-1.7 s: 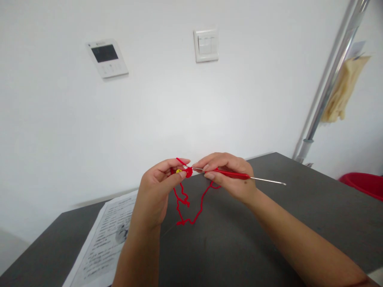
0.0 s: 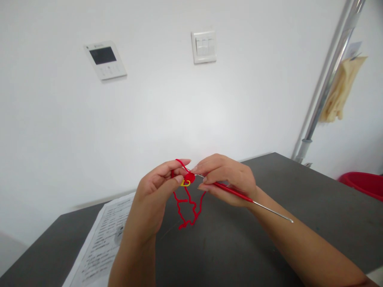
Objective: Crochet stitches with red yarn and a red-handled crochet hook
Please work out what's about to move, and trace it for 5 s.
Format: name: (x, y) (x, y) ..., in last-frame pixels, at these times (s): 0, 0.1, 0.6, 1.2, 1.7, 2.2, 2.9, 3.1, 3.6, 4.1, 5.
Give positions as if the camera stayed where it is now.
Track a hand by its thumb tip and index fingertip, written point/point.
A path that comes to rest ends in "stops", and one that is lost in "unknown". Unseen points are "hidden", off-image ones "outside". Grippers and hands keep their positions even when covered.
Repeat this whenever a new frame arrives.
red-handled crochet hook: (233, 192) (231, 193) (228, 193) (226, 192) (228, 180) (229, 177) (237, 185) (236, 188) (226, 185) (211, 184) (215, 181)
red yarn crochet piece with yellow stitch marker: (189, 178) (190, 179) (186, 177) (182, 173) (181, 176) (183, 179) (185, 177) (184, 177) (187, 174) (185, 166) (184, 173)
left hand: (189, 173)/(190, 162) (192, 175)/(191, 162) (191, 174)/(188, 160) (186, 170)/(182, 159) (184, 173)/(181, 162) (184, 176)/(184, 165) (181, 178)/(185, 165) (179, 177)/(187, 169) (191, 171)/(183, 155) (183, 164)/(182, 155) (190, 174)/(189, 165)
right hand: (199, 190)/(202, 191) (197, 191)/(200, 192) (205, 186)/(198, 187) (203, 188)/(195, 186) (202, 183)/(198, 181) (210, 180)/(203, 180) (206, 182)/(203, 188) (205, 183)/(201, 191) (201, 186)/(195, 183) (193, 175)/(189, 174) (196, 181)/(187, 180)

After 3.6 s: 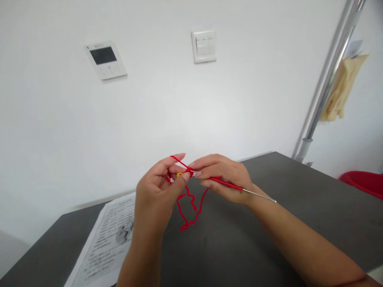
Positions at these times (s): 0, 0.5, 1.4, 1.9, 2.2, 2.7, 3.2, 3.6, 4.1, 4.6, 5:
red-handled crochet hook: (227, 184) (212, 184) (216, 180) (217, 180) (211, 190) (216, 179) (220, 174) (227, 185) (230, 181) (229, 180) (227, 167)
red yarn crochet piece with yellow stitch marker: (188, 173) (185, 165) (185, 172) (184, 170) (189, 163) (184, 171) (177, 171) (177, 175) (178, 181) stops
left hand: (192, 170)/(183, 155) (183, 163)/(183, 154) (191, 173)/(190, 165) (185, 168)/(183, 158) (192, 163)/(186, 151) (192, 172)/(190, 160) (182, 169)/(181, 160) (182, 175)/(182, 166) (183, 179)/(184, 169) (180, 179)/(182, 170) (185, 183)/(182, 173)
right hand: (202, 185)/(196, 182) (194, 175)/(189, 174) (197, 181)/(188, 180) (196, 176)/(190, 177) (193, 175)/(189, 171) (193, 178)/(189, 178) (195, 172)/(190, 171) (202, 186)/(192, 188) (205, 188)/(199, 190) (204, 187)/(197, 190) (207, 174)/(205, 172)

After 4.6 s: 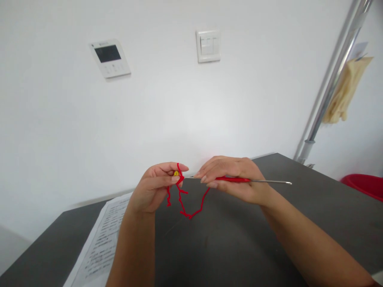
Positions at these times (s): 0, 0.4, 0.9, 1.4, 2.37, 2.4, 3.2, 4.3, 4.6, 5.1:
red-handled crochet hook: (233, 179) (232, 166) (216, 163) (226, 184) (231, 171) (231, 171) (239, 174) (244, 168) (234, 184) (235, 184)
red yarn crochet piece with yellow stitch marker: (180, 179) (182, 180) (186, 173) (189, 172) (189, 170) (189, 170) (191, 173) stops
left hand: (184, 177)/(185, 169) (188, 182)/(185, 171) (191, 173)/(188, 168) (192, 169)/(192, 158) (192, 168)/(188, 160) (192, 168)/(188, 160) (192, 170)/(190, 163) (192, 169)/(187, 158) (195, 171)/(191, 160) (197, 169)/(194, 162)
right hand: (208, 186)/(201, 189) (211, 173)/(209, 172) (209, 161)/(205, 163) (202, 181)/(196, 182) (208, 172)/(204, 172) (209, 171)/(204, 172) (209, 173)/(208, 179) (218, 170)/(215, 174) (208, 187)/(202, 187) (209, 179)/(202, 181)

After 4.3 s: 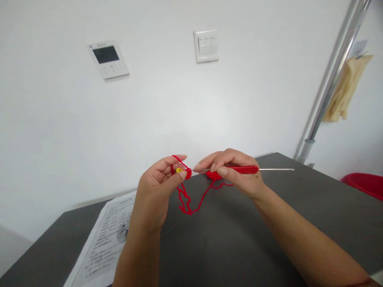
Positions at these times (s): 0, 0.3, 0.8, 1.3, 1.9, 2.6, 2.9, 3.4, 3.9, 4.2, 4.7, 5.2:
red-handled crochet hook: (241, 169) (231, 185) (232, 185) (236, 172) (240, 177) (222, 183) (215, 190) (218, 174) (222, 164) (220, 176) (219, 181) (216, 178)
red yarn crochet piece with yellow stitch marker: (187, 173) (189, 175) (189, 172) (190, 178) (191, 178) (189, 171) (194, 165) (187, 165) (186, 167) (188, 173) (187, 170) (187, 167)
left hand: (189, 169)/(185, 159) (192, 172)/(188, 160) (194, 170)/(191, 162) (190, 175)/(191, 166) (191, 175)/(191, 166) (189, 168)/(182, 155) (195, 165)/(188, 155) (183, 164)/(185, 157) (186, 166)/(186, 160) (194, 174)/(193, 167) (190, 168)/(187, 157) (187, 166)/(180, 152)
right hand: (215, 171)/(212, 175) (205, 188)/(199, 188) (206, 180)/(199, 182) (213, 176)/(207, 181) (211, 176)/(203, 183) (199, 184)/(195, 178) (197, 179)/(194, 175) (198, 169)/(195, 172) (196, 165)/(198, 168) (196, 177)/(191, 176) (197, 179)/(189, 179) (194, 169)/(188, 171)

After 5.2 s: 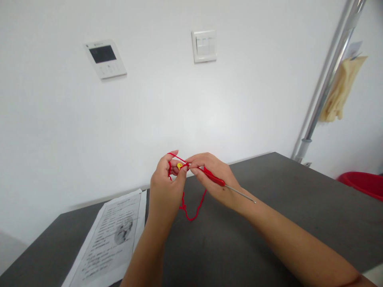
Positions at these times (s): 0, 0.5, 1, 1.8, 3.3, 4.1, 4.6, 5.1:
red-handled crochet hook: (214, 178) (208, 189) (226, 175) (227, 170) (232, 174) (244, 178) stops
red yarn crochet piece with yellow stitch marker: (186, 167) (184, 173) (174, 175) (180, 177) (186, 184) (193, 187) stops
left hand: (185, 166)/(178, 152) (191, 172)/(189, 161) (176, 175)/(182, 160) (185, 174)/(182, 162) (189, 182)/(187, 170) (195, 181)/(195, 172) (193, 181)/(192, 167) (193, 182)/(192, 170)
right hand: (192, 169)/(186, 171) (185, 184)/(183, 184) (196, 175)/(191, 175) (205, 169)/(201, 170) (211, 183)/(211, 184) (214, 187)/(214, 192) (213, 184)/(211, 189) (213, 186)/(211, 192)

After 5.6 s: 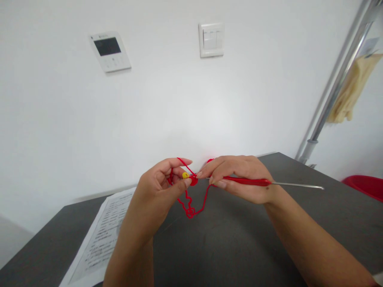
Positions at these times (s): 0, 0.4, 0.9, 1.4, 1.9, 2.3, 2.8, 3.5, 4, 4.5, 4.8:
red-handled crochet hook: (248, 181) (245, 187) (239, 189) (220, 193) (234, 170) (230, 172) (229, 179) (225, 187) (218, 189) (228, 185) (235, 174)
red yarn crochet piece with yellow stitch marker: (193, 180) (191, 177) (191, 176) (193, 164) (188, 164) (191, 172) (188, 169) (192, 174) (196, 163) (184, 179) (177, 175)
left hand: (193, 177)/(191, 163) (188, 175)/(185, 160) (192, 174)/(186, 158) (196, 163)/(188, 152) (180, 164)/(184, 153) (195, 170)/(193, 161) (191, 166)/(190, 158) (199, 173)/(193, 155) (197, 166)/(189, 148) (185, 177)/(191, 159) (177, 172)/(185, 155)
right hand: (213, 183)/(208, 191) (215, 188)/(206, 194) (207, 191)/(206, 191) (199, 177)/(196, 176) (204, 168)/(202, 170) (201, 174)/(199, 174) (202, 176)/(196, 178) (196, 182)/(191, 182) (196, 171)/(195, 172) (195, 182)/(195, 184) (204, 172)/(203, 171)

